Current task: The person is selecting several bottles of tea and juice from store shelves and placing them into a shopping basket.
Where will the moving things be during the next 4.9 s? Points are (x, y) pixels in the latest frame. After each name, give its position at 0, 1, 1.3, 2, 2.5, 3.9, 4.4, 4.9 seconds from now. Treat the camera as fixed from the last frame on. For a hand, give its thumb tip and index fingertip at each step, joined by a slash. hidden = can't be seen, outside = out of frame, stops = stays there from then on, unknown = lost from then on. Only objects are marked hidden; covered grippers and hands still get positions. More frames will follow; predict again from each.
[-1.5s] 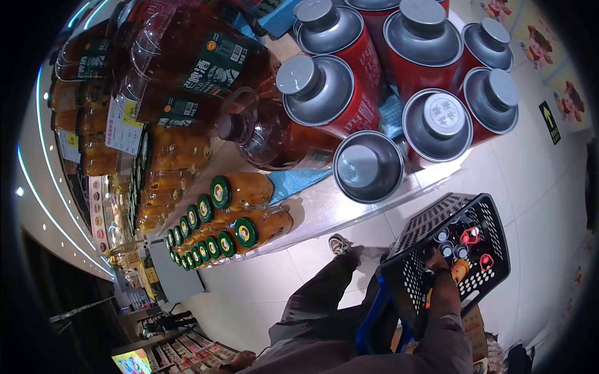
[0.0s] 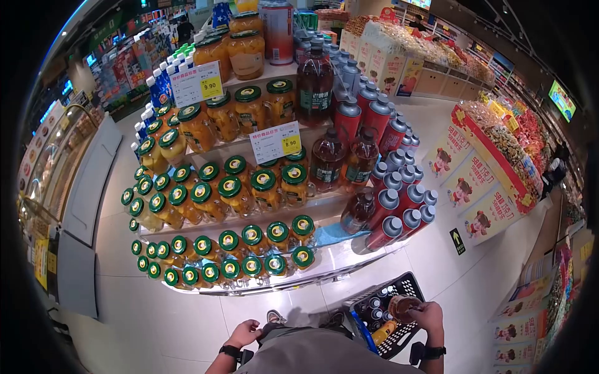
amber beer bottle with green label: (403, 308) (330, 295) (332, 300) (343, 305) (332, 300) (344, 309) (344, 303) (341, 301)
left hand: (263, 329)/(258, 324) (280, 341)/(333, 306) (302, 349)/(326, 302) (295, 342)/(332, 307) (311, 346)/(317, 291) (317, 350)/(334, 305) (311, 335)/(325, 301) (311, 329)/(323, 295)
right hand: (411, 311)/(416, 314) (332, 219)/(347, 222) (349, 240)/(341, 232) (403, 259)/(371, 260) (379, 259)/(349, 253) (398, 276)/(370, 266) (395, 275)/(373, 260) (375, 277)/(380, 265)

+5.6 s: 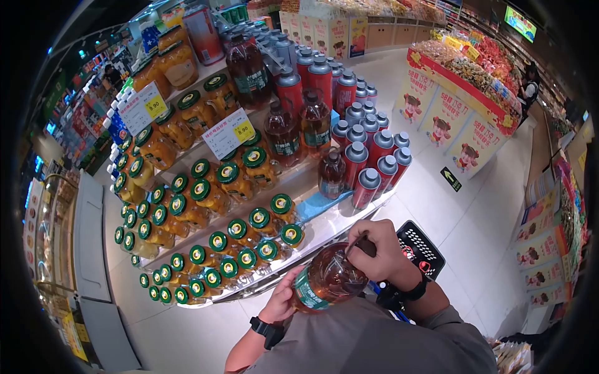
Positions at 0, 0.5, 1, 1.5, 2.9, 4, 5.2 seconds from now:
amber beer bottle with green label: (331, 276) (323, 237) (317, 216) (308, 209) (302, 187) stops
left hand: (289, 288)/(307, 264) (271, 296)/(282, 285) (252, 318)/(257, 311) (254, 325)/(257, 320) (273, 300)/(272, 296) (317, 319)/(309, 320) (339, 283)/(343, 215)
right hand: (347, 251)/(353, 243) (322, 217)/(330, 209) (312, 190)/(319, 184) (301, 183)/(310, 174) (386, 223)/(386, 220) (384, 247)/(384, 244) (449, 221)/(464, 216)

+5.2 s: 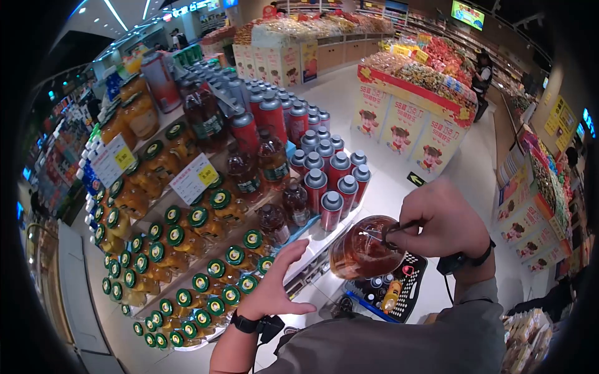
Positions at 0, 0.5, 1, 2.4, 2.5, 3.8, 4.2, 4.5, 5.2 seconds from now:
amber beer bottle with green label: (367, 248) (300, 287) (296, 312) (285, 311) (285, 316) (309, 305) (319, 287) (324, 254) (321, 235)
left hand: (314, 306)/(305, 246) (259, 351)/(305, 312) (258, 361)/(313, 332) (251, 346)/(310, 329) (247, 348)/(309, 329) (259, 317)/(291, 295) (278, 303)/(295, 299) (265, 324)/(275, 320) (262, 338)/(270, 335)
right hand: (397, 236)/(413, 229) (260, 223)/(282, 214) (258, 267)/(270, 256) (254, 266)/(265, 250) (257, 278)/(261, 263) (299, 272)/(307, 265) (301, 274)/(312, 265) (309, 244)/(317, 237) (310, 225)/(318, 218)

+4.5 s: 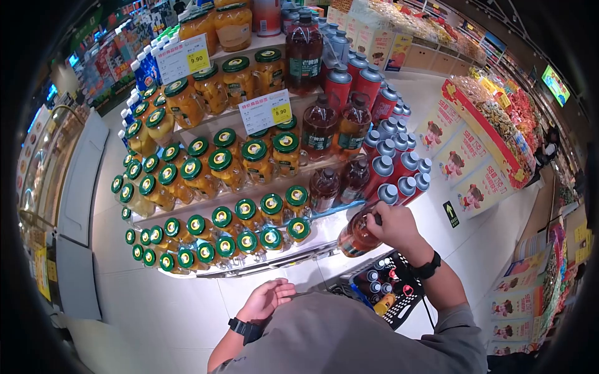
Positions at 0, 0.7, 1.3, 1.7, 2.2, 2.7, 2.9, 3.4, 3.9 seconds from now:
amber beer bottle with green label: (361, 233) (359, 213) (360, 212) (359, 201) stops
left hand: (276, 280)/(287, 279) (263, 292)/(272, 291) (267, 290)/(275, 290) (273, 282)/(280, 281) (305, 278)/(306, 280) (320, 297)/(314, 300) (313, 307)/(304, 309) (333, 312)/(328, 312) (336, 307)/(327, 312)
right hand: (367, 216)/(378, 214) (363, 198)/(373, 196) (364, 198)/(374, 196) (395, 206)/(400, 202) (424, 273)/(424, 276) (386, 284)/(387, 286) (387, 278)/(389, 275) (383, 278)/(384, 277) (384, 281)/(384, 280)

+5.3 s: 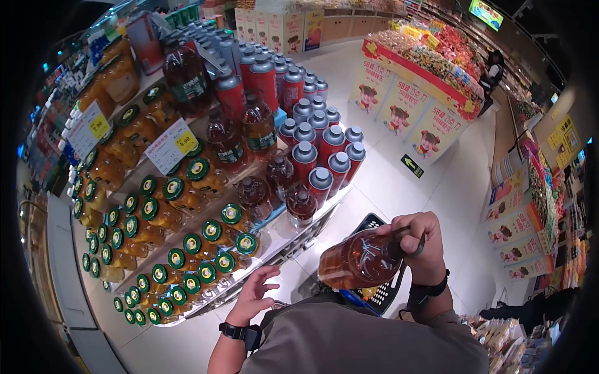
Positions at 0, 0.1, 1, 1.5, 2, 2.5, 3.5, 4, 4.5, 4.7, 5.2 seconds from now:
amber beer bottle with green label: (363, 260) (338, 270) (261, 291) (266, 286) (264, 298) (267, 283) (260, 276) (274, 235) stops
left hand: (274, 299)/(273, 265) (261, 297)/(273, 258) (235, 305)/(276, 306) (252, 300)/(278, 291) (247, 309)/(281, 305) (273, 312)/(271, 293) (251, 291)/(271, 284) (229, 322)/(233, 322) (223, 344)/(226, 343) (224, 346)/(227, 345) (211, 343)/(214, 342)
right hand: (404, 240)/(420, 245) (390, 232)/(405, 240) (212, 286)/(238, 258) (205, 267)/(229, 259) (219, 296)/(218, 275) (230, 251)/(246, 240) (225, 263)/(256, 260) (247, 232)/(267, 223) (256, 228)/(270, 220) (261, 227)/(272, 220) (258, 228)/(263, 218)

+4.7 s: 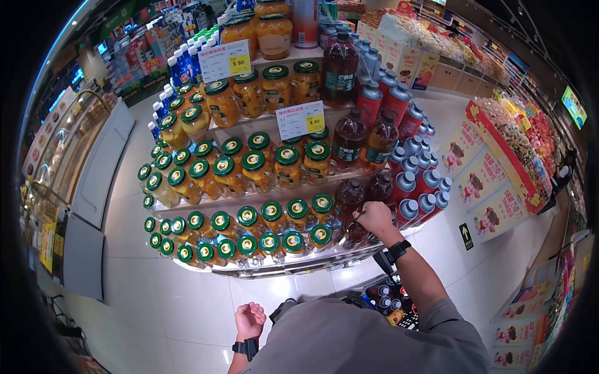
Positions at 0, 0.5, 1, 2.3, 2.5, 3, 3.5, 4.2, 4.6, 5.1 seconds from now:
black shopping basket with blue handle: (387, 301) (387, 301) (387, 301) (414, 287) (422, 287) (433, 272) (442, 261) (456, 250) (461, 239) (464, 219)
left hand: (247, 303)/(251, 303) (234, 294)/(238, 296) (229, 288)/(232, 289) (410, 318)/(408, 316) (422, 317)/(420, 315) (438, 291)/(435, 289) (452, 277)/(448, 275) (477, 269)/(474, 268) (487, 260)/(484, 258) (494, 235)/(491, 234)
right hand: (355, 213)/(365, 212) (349, 213)/(358, 206) (363, 237)/(366, 222) (413, 322)/(413, 325) (423, 321)/(423, 323) (440, 303)/(441, 305) (453, 290)/(455, 291) (478, 279)/(480, 279) (490, 264)/(492, 265) (497, 238)/(498, 238)

